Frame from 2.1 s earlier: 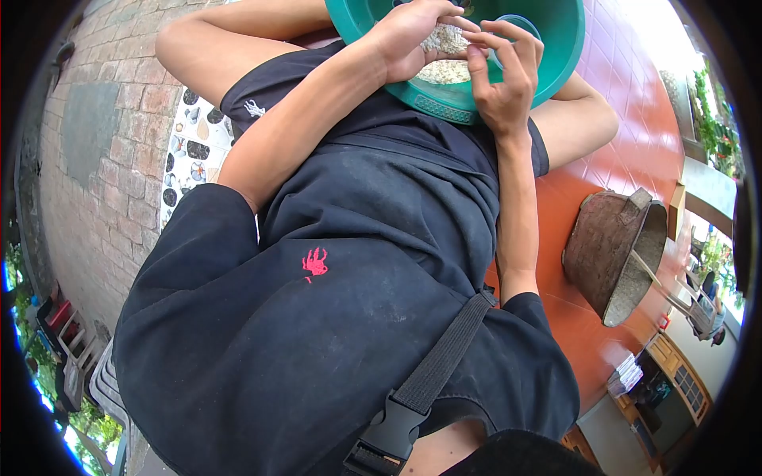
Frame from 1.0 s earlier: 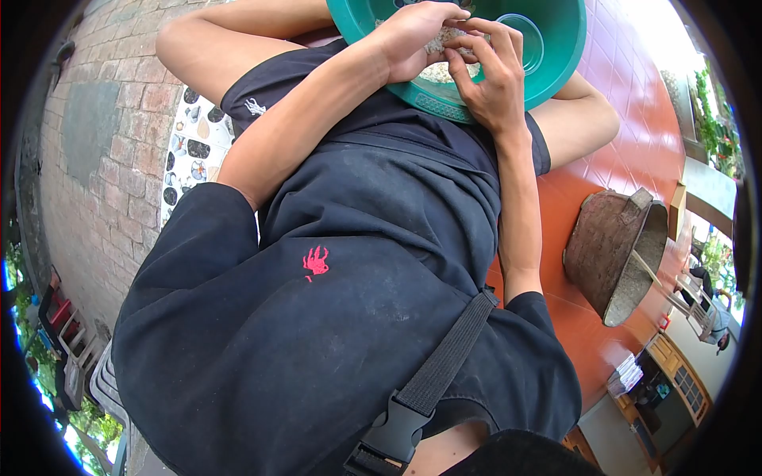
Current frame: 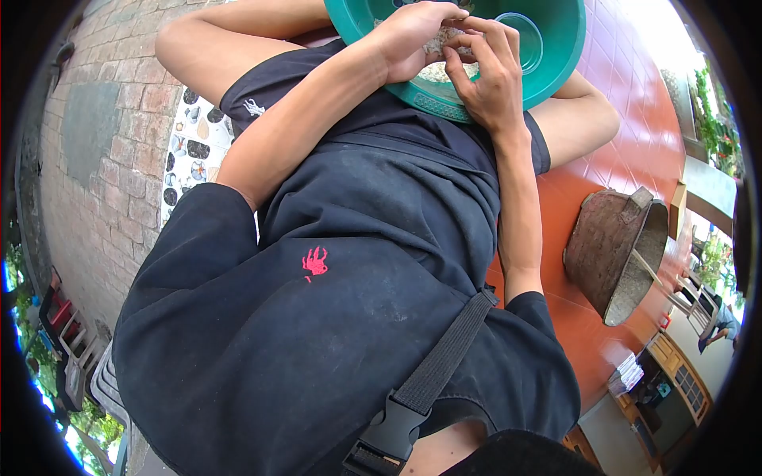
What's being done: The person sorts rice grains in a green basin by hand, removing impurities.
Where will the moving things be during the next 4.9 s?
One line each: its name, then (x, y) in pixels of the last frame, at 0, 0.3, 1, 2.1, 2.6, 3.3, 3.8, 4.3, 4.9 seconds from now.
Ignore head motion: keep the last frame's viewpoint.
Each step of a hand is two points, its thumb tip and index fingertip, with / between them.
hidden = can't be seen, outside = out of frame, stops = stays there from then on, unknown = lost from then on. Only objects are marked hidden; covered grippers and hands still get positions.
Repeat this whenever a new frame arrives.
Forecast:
right hand: (448, 53)/(452, 42) (447, 53)/(451, 44) (449, 49)/(454, 39) (466, 36)/(469, 30) (471, 34)/(475, 29) (518, 33)/(521, 28) (447, 47)/(455, 39) stops

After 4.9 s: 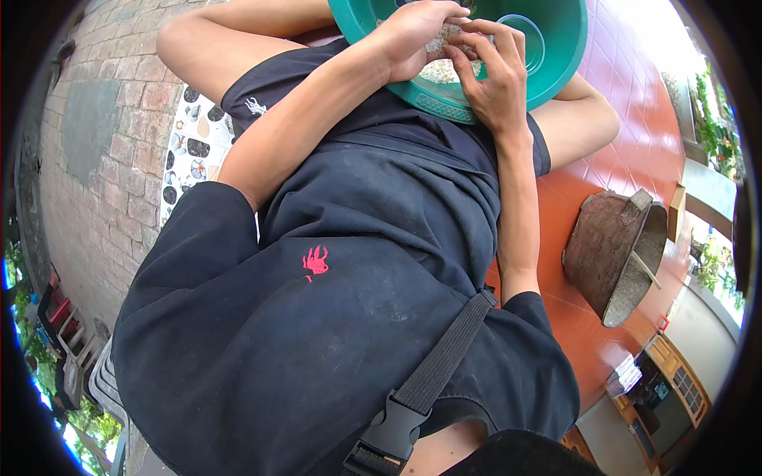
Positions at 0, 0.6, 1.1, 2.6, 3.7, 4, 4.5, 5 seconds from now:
left hand: (452, 8)/(466, 20) (455, 6)/(476, 27) (458, 9)/(479, 30) (461, 12)/(476, 26) (460, 10)/(475, 24) (461, 9)/(476, 25) (463, 12)/(482, 34) (465, 12)/(484, 34)
right hand: (451, 49)/(456, 39) (480, 37)/(483, 37) (548, 43)/(538, 42) (455, 45)/(460, 35) (478, 36)/(477, 34) (478, 38)/(478, 35) (509, 33)/(507, 31) (520, 38)/(518, 31)

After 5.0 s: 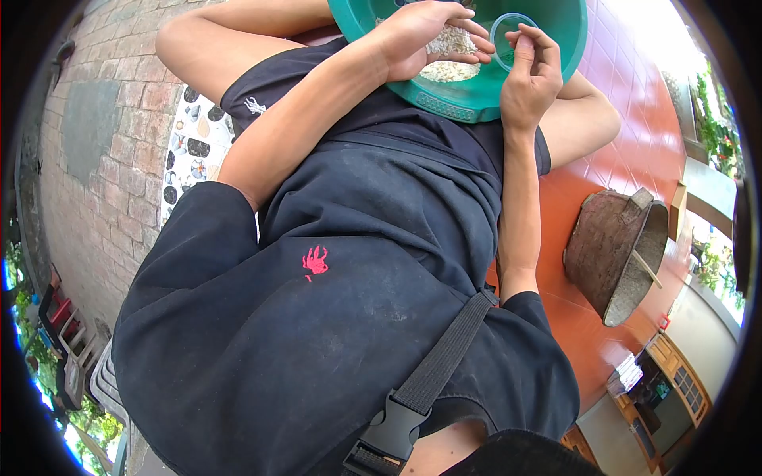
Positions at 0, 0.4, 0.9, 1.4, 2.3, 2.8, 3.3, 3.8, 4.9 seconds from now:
right hand: (520, 36)/(518, 29) (451, 44)/(458, 29) (458, 43)/(462, 36) (476, 37)/(475, 28) (526, 35)/(528, 28) (530, 35)/(528, 32) (447, 51)/(456, 33) (452, 49)/(454, 41) (536, 40)/(538, 40)

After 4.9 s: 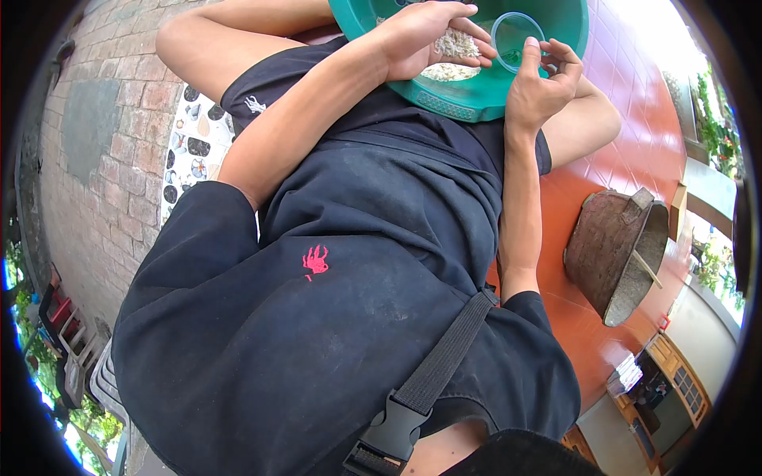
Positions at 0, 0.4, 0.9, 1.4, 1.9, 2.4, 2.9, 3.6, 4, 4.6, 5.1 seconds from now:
left hand: (466, 9)/(489, 42) (468, 8)/(481, 33) (463, 7)/(476, 29) (465, 8)/(477, 33) (466, 9)/(480, 34) (462, 9)/(476, 27) (466, 11)/(479, 32) (466, 9)/(488, 40) (459, 1)/(477, 24) (465, 5)/(482, 31) (464, 6)/(487, 36)
right hand: (537, 39)/(539, 39) (467, 41)/(470, 30) (459, 43)/(462, 37) (481, 36)/(479, 31) (484, 37)/(486, 27) (454, 47)/(458, 33) (477, 38)/(475, 30) (532, 39)/(528, 28) (465, 38)/(471, 28) (483, 36)/(487, 34) (522, 30)/(528, 25)

